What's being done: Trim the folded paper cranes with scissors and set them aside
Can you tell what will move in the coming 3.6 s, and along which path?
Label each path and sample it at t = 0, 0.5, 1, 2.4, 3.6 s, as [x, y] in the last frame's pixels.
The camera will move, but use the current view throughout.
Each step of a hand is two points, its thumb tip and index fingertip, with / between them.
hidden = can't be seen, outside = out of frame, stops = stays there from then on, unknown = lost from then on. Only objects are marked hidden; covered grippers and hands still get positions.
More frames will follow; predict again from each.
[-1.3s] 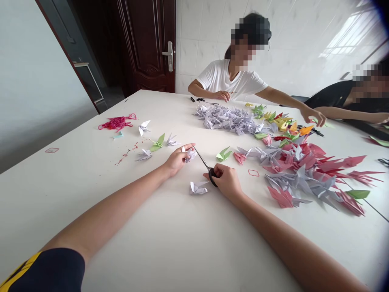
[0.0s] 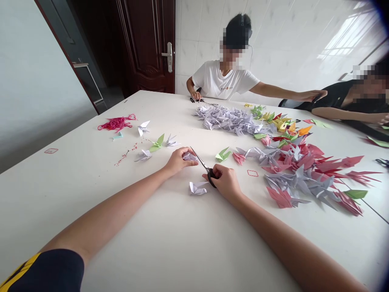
pale lavender paper crane: [190, 157] [188, 154] [186, 149] stops
left hand: [199, 163]/[195, 157] [197, 159]/[194, 154] [193, 148]/[193, 148] [189, 146]/[191, 146] [190, 153]/[193, 151]

